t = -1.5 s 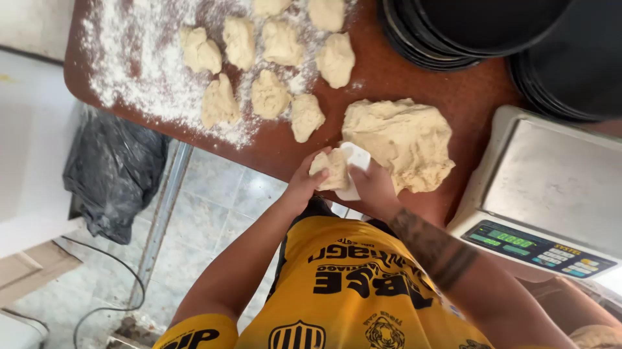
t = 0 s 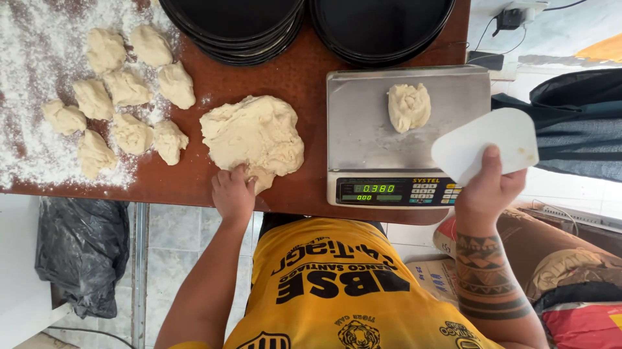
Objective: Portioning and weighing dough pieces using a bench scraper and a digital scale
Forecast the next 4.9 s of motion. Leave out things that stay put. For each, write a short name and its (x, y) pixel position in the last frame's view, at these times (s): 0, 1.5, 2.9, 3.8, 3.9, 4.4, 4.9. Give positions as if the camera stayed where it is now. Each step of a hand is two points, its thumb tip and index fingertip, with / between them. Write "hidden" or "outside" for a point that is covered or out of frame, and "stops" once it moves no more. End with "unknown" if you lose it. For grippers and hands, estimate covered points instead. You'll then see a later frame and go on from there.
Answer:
white plastic bench scraper: (484, 145) (383, 118) (442, 135) (373, 128) (395, 117) (470, 122) (474, 124)
small dough scrap: hidden (368, 131) (360, 138) (340, 127) (311, 127) (271, 143) (303, 122)
left hand: (254, 179)/(242, 169) (365, 148)/(358, 122) (362, 149)/(350, 133) (348, 131)/(340, 120) (319, 131)/(310, 117) (273, 148)/(275, 133) (323, 138)/(317, 130)
right hand: (492, 149)/(508, 134) (383, 117)/(394, 110) (443, 131)/(447, 138) (372, 126)/(386, 121) (400, 112)/(414, 112) (473, 119)/(473, 113) (477, 122)/(478, 115)

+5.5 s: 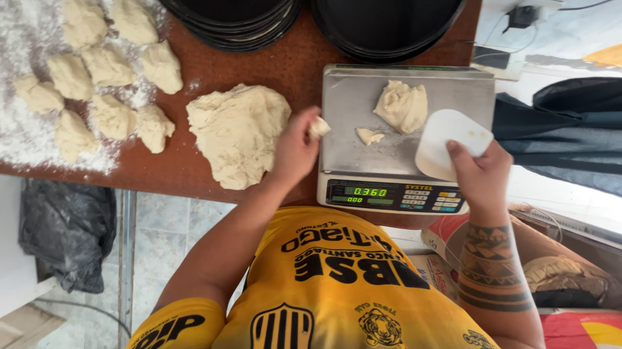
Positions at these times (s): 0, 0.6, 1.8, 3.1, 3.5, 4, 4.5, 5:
white plastic bench scraper: (452, 144) (476, 151) (428, 167) (224, 166) (221, 156) (224, 166) (434, 149) (508, 160)
dough portion: (400, 106) (400, 106) (198, 151) (119, 166) stops
oblong dough portion: hidden hidden hidden hidden (239, 179) (234, 187) (324, 142) (380, 127)
left hand: (316, 135)/(320, 109) (313, 124)/(326, 118) (216, 155)/(203, 137) (235, 184)/(214, 164) (229, 191)/(219, 182) (227, 199)/(223, 188) (304, 141)/(290, 105) (263, 160)/(258, 151)
right hand: (452, 142)/(457, 136) (479, 149)/(484, 148) (417, 162)/(437, 148) (229, 170)/(234, 165) (216, 162)/(234, 153) (225, 169)/(229, 159) (433, 140)/(443, 132) (521, 155)/(530, 144)

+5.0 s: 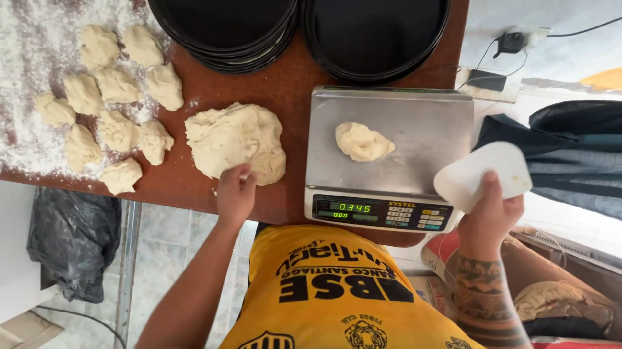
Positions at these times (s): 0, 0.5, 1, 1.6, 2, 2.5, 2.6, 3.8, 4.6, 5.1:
white plastic bench scraper: (482, 175) (456, 162) (433, 172) (404, 179) (381, 176) (462, 174) (458, 193) (320, 169) (219, 183) (200, 150)
oblong dough portion: (363, 142) (363, 142) (363, 142) (363, 142) (363, 142) (363, 142) (378, 133) (42, 148) (27, 134) (27, 134)
left hand: (254, 171)/(251, 163) (260, 204)/(260, 199) (259, 159)/(248, 146) (255, 180)/(256, 180) (260, 204)/(262, 204) (369, 180)/(365, 137) (384, 151)/(373, 120) (7, 151)/(14, 163) (215, 147)/(212, 123) (193, 168)/(195, 159)
right hand: (492, 172)/(504, 161) (461, 159)/(470, 150) (438, 170)/(447, 158) (405, 176)/(411, 180) (382, 177)/(390, 174) (466, 175)/(474, 164) (464, 194)/(474, 184) (308, 168)/(333, 166) (206, 177)/(233, 175) (200, 158)/(214, 157)

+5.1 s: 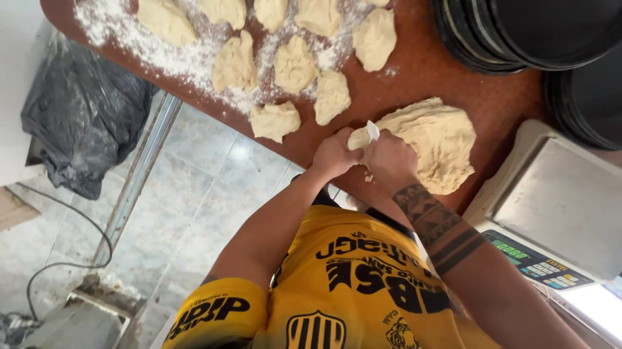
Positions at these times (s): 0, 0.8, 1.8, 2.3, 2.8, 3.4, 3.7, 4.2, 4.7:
white plastic bench scraper: (373, 133) (486, 209) outside outside (514, 229) (461, 208) (435, 197) (577, 298) (572, 316)
dough portion: (360, 140) (366, 171) (594, 203) stops
small dough scrap: hidden hidden hidden hidden hidden (349, 175) (339, 184) hidden hidden
left hand: (366, 153)/(358, 137) (374, 159)/(372, 140) (394, 183)/(392, 154) (384, 178)/(377, 158) (379, 168)/(364, 161) (352, 179)/(344, 172) (336, 174)/(338, 171) (602, 229)/outside (595, 214)/(593, 207)
right hand: (375, 144)/(384, 146) (491, 208)/(495, 208) outside outside (512, 229)/(514, 233) (369, 166)/(369, 168) (438, 196)/(445, 195) (583, 300)/(577, 305) (583, 323)/(571, 317)

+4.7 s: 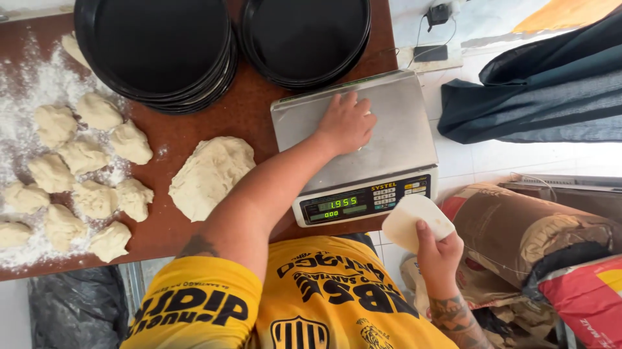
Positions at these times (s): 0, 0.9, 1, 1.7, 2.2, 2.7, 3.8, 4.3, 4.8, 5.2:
white plastic bench scraper: (417, 223) (412, 155) (399, 149) (413, 161) (408, 158) (427, 159) (431, 156) (444, 169) (437, 171) (437, 184)
dough portion: (346, 124) (346, 124) (346, 124) (346, 124) (346, 124) (346, 124) (346, 124) (346, 124) (357, 122) (318, 86)
left hand: (367, 127)/(364, 123) (251, 195)/(232, 177) (252, 190)/(235, 172) (246, 198)/(230, 189) (226, 210)/(221, 211) (322, 144)/(323, 118) (276, 164)/(277, 152) (306, 137)/(308, 131) (367, 148)/(362, 106) (294, 64)/(307, 80)
right hand: (422, 223)/(424, 223) (417, 156)/(421, 155) (404, 152)/(406, 151) (418, 161)/(422, 156) (413, 157)/(414, 160) (434, 158)/(434, 159) (437, 157)/(439, 157) (450, 167)/(452, 169) (444, 170)/(447, 166) (439, 181)/(443, 172)

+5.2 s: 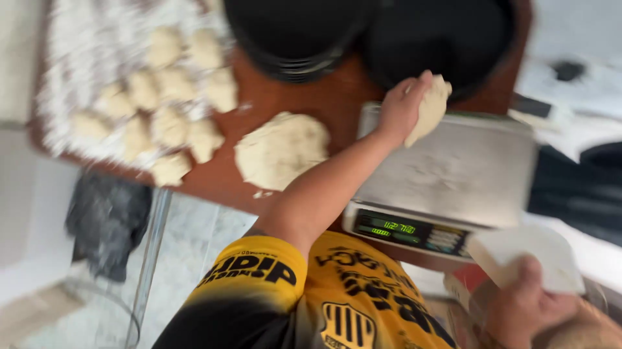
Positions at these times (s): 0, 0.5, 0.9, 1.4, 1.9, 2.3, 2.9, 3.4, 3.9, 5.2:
white plastic bench scraper: (525, 259) (427, 225) (330, 216) (257, 146) (258, 152) (269, 161) (282, 153) (509, 234) (533, 215) (404, 159)
dough portion: (429, 107) (255, 118) (260, 94) stops
dough portion: hidden hidden hidden (258, 160) (250, 175) (244, 173) (262, 165) (426, 167) (435, 170) (435, 170)
left hand: (426, 79)/(425, 98) (244, 115)/(225, 88) (247, 153)/(246, 121) (259, 169)/(257, 150) (244, 187)/(240, 171) (242, 182)/(235, 170) (278, 189)/(264, 144) (414, 149)/(405, 122) (303, 202)/(302, 197) (361, 170)/(355, 157)
right hand: (530, 258)/(536, 250) (429, 224)/(438, 225) (327, 213)/(337, 222) (256, 154)/(269, 153) (249, 155)/(273, 158) (268, 170)/(279, 172) (279, 161)/(291, 171) (536, 231)/(532, 231) (553, 222)/(555, 208) (406, 156)/(417, 156)

